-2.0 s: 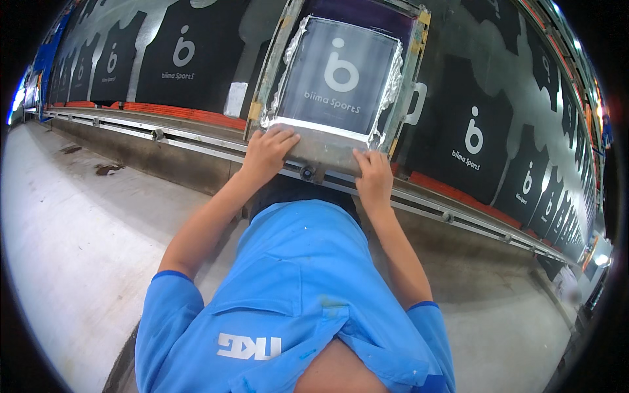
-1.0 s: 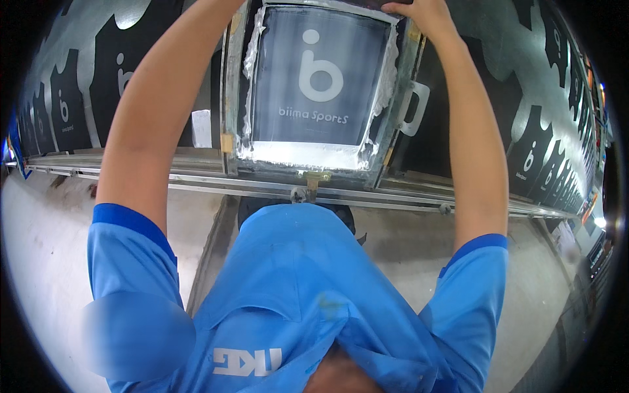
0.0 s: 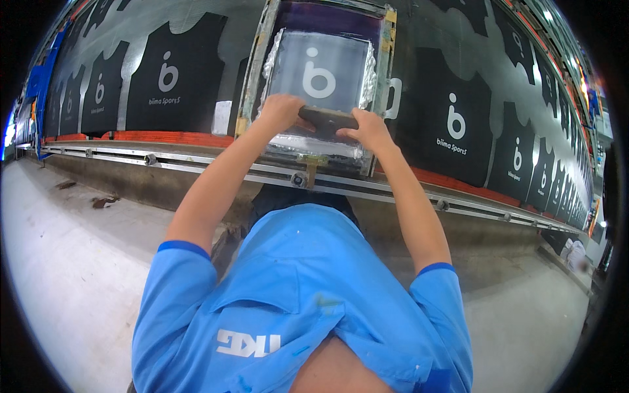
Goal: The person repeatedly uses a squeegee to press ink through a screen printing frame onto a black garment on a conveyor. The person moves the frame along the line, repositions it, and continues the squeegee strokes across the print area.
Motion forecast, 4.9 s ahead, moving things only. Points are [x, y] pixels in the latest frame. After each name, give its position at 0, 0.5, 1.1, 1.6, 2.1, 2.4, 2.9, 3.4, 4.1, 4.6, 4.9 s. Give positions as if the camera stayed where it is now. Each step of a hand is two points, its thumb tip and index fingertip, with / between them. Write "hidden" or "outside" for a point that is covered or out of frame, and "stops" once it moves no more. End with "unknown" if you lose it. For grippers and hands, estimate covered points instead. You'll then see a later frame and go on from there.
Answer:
metal screen printing frame with purple mesh: [319, 75] [323, 82] [323, 87] [323, 85] [237, 69] [235, 72] [238, 74] [238, 74] [237, 76] [244, 76] [229, 73]
flat ink-stained squeegee: [326, 122] [331, 45] [328, 60] [307, 165] [231, 135] [238, 138] [236, 138] [239, 135] [237, 137] [220, 134] [161, 78]
left hand: [308, 125]/[297, 112] [313, 46]/[296, 35] [294, 64]/[298, 53] [275, 172]/[293, 158] [208, 141]/[199, 130] [216, 145]/[212, 133] [210, 144]/[211, 132] [212, 143]/[212, 129] [209, 144]/[207, 139] [188, 138]/[188, 131] [158, 107]/[162, 105]
right hand: [340, 135]/[355, 121] [391, 86]/[398, 82] [386, 85]/[387, 82] [391, 77]/[388, 76] [319, 66]/[319, 64] [323, 68]/[324, 67] [317, 70]/[323, 66] [316, 72]/[323, 65] [327, 63]/[328, 64] [325, 63]/[325, 62] [325, 60]/[323, 58]

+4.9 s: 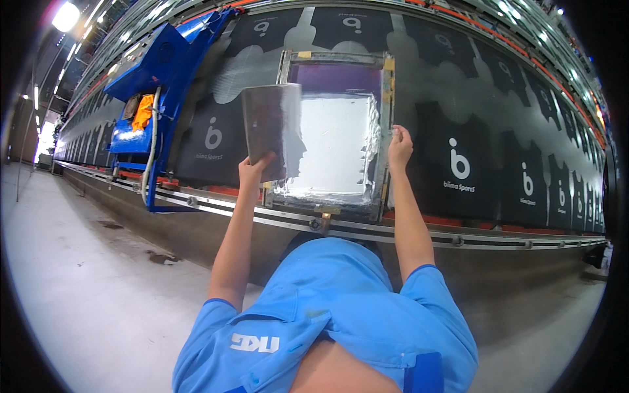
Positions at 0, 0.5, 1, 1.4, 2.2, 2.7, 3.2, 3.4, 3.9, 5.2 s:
metal screen printing frame with purple mesh: [332, 136] [337, 116] [199, 118] [161, 229] [142, 248] [125, 241] [116, 232] [111, 231] [104, 226] [98, 212]
flat ink-stained squeegee: [272, 131] [270, 141] [153, 204] [166, 282] [157, 290] [140, 278] [131, 272] [128, 270] [120, 264] [111, 249]
left hand: [271, 154]/[269, 154] [262, 153]/[269, 158] [153, 227]/[169, 214] [162, 298]/[174, 279] [156, 303]/[170, 287] [138, 290]/[152, 277] [129, 282]/[142, 271] [125, 280]/[138, 269] [117, 273]/[129, 263] [106, 257]/[119, 251]
right hand: [397, 129]/[394, 127] [405, 125]/[402, 120] [325, 125]/[318, 120] [177, 234]/[176, 233] [133, 268]/[135, 263] [111, 261]/[113, 256] [102, 248]/[104, 243] [99, 244]/[101, 239] [91, 236]/[93, 231] [81, 218]/[83, 214]

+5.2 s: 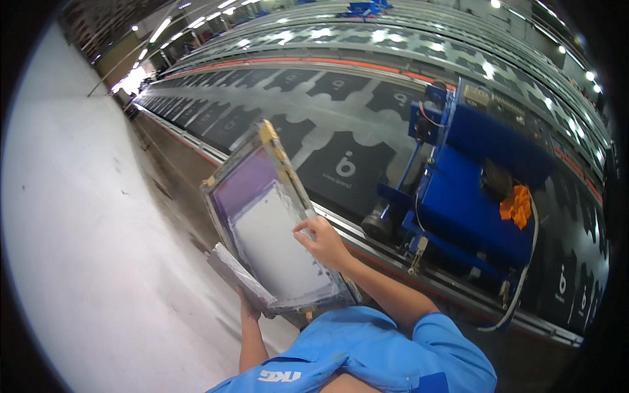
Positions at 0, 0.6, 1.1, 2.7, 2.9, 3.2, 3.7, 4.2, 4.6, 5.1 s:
metal screen printing frame with purple mesh: [275, 226] [277, 206] [297, 190] [357, 163] [352, 159] [356, 162] [348, 153] [348, 153] [351, 163] [350, 160]
flat ink-stained squeegee: [241, 276] [251, 255] [255, 227] [320, 152] [323, 147] [341, 172] [331, 171] [336, 169] [343, 149] [349, 135]
left hand: [233, 287]/[248, 282] [244, 262]/[255, 258] [250, 233]/[259, 235] [313, 152]/[317, 163] [315, 149]/[316, 153] [329, 169]/[325, 162] [323, 174]/[319, 166] [327, 169]/[326, 165] [326, 149]/[326, 142] [335, 136]/[334, 130]
right hand: [295, 236]/[295, 230] [290, 207]/[291, 203] [311, 184]/[312, 182] [397, 169]/[402, 167] [391, 164]/[396, 163] [389, 166]/[396, 165] [333, 171]/[346, 174] [352, 155]/[360, 161] [392, 166]/[393, 166] [386, 168]/[389, 168]

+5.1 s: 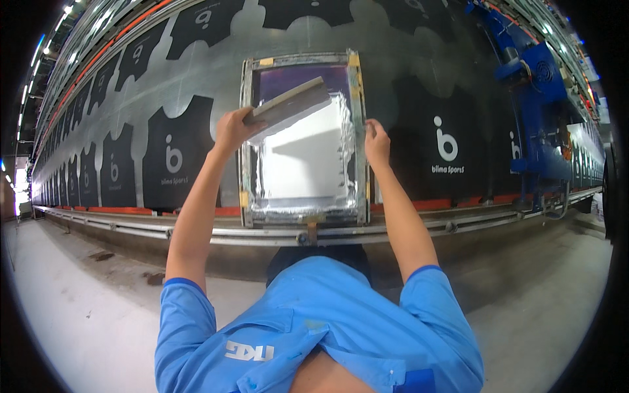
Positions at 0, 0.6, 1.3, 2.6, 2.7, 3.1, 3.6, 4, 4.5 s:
flat ink-stained squeegee: [287, 108] [310, 89] [310, 188] [313, 87] [313, 95] [311, 191] [317, 178] [315, 131] [315, 100]
left hand: [266, 124]/[255, 114] [282, 100]/[280, 89] [282, 191]/[276, 187] [285, 102]/[282, 88] [284, 108]/[281, 96] [282, 191]/[276, 186] [306, 190]/[289, 176] [301, 136]/[289, 124] [291, 110]/[294, 98]
right hand: [367, 128]/[367, 123] [334, 95]/[340, 79] [340, 189]/[343, 179] [336, 95]/[344, 81] [337, 102]/[345, 91] [341, 190]/[343, 179] [323, 184]/[344, 171] [362, 125]/[369, 119] [374, 127]/[374, 124]

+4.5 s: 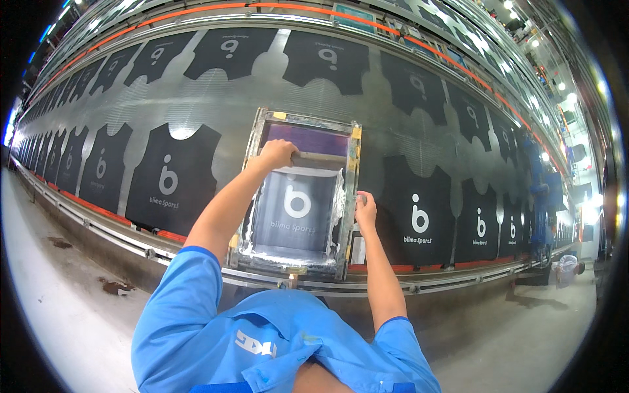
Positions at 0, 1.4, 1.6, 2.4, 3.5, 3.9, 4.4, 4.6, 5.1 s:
flat ink-stained squeegee: [313, 162] [290, 256] [294, 222] [302, 151] [297, 203] [307, 142] [298, 184] [290, 246] [299, 233]
left hand: [290, 167]/[294, 156] [259, 251]/[264, 245] [264, 224]/[267, 217] [273, 157]/[274, 144] [261, 205]/[265, 195] [275, 145]/[280, 127] [266, 183]/[265, 177] [257, 236]/[259, 235] [285, 241]/[271, 226]
right hand: [358, 195]/[359, 192] [353, 194]/[350, 191] [353, 195]/[350, 191] [326, 164]/[334, 154] [325, 214]/[329, 204] [326, 155]/[338, 139] [323, 194]/[329, 184] [318, 248]/[320, 240] [314, 241]/[323, 229]

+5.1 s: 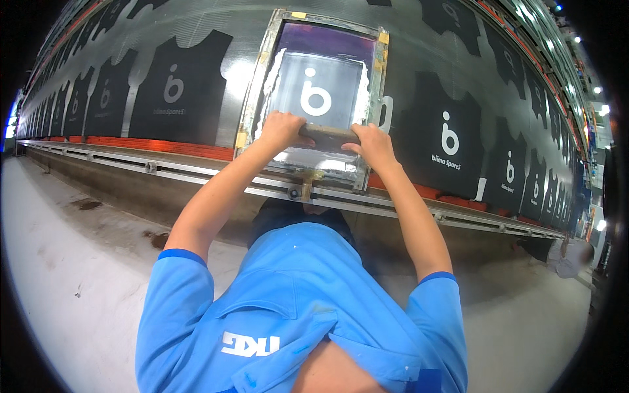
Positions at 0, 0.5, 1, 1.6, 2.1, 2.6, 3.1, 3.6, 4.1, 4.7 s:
flat ink-stained squeegee: [327, 138] [319, 124] [314, 129] [337, 60] [317, 163] [308, 152] [312, 130] [327, 44] [320, 90] [301, 168]
left hand: [311, 147]/[296, 130] [302, 133]/[288, 117] [299, 134]/[289, 119] [313, 63]/[315, 51] [289, 160]/[301, 150] [278, 156]/[275, 142] [279, 125]/[282, 120] [294, 51]/[299, 37] [285, 91]/[285, 81] [259, 169]/[273, 159]
right hand: [345, 148]/[356, 136] [334, 137]/[344, 124] [331, 131]/[340, 120] [385, 106]/[383, 101] [396, 91]/[395, 89] [383, 95]/[380, 93] [382, 100]/[380, 97] [360, 61]/[365, 44] [346, 102]/[353, 93] [337, 186]/[332, 167]

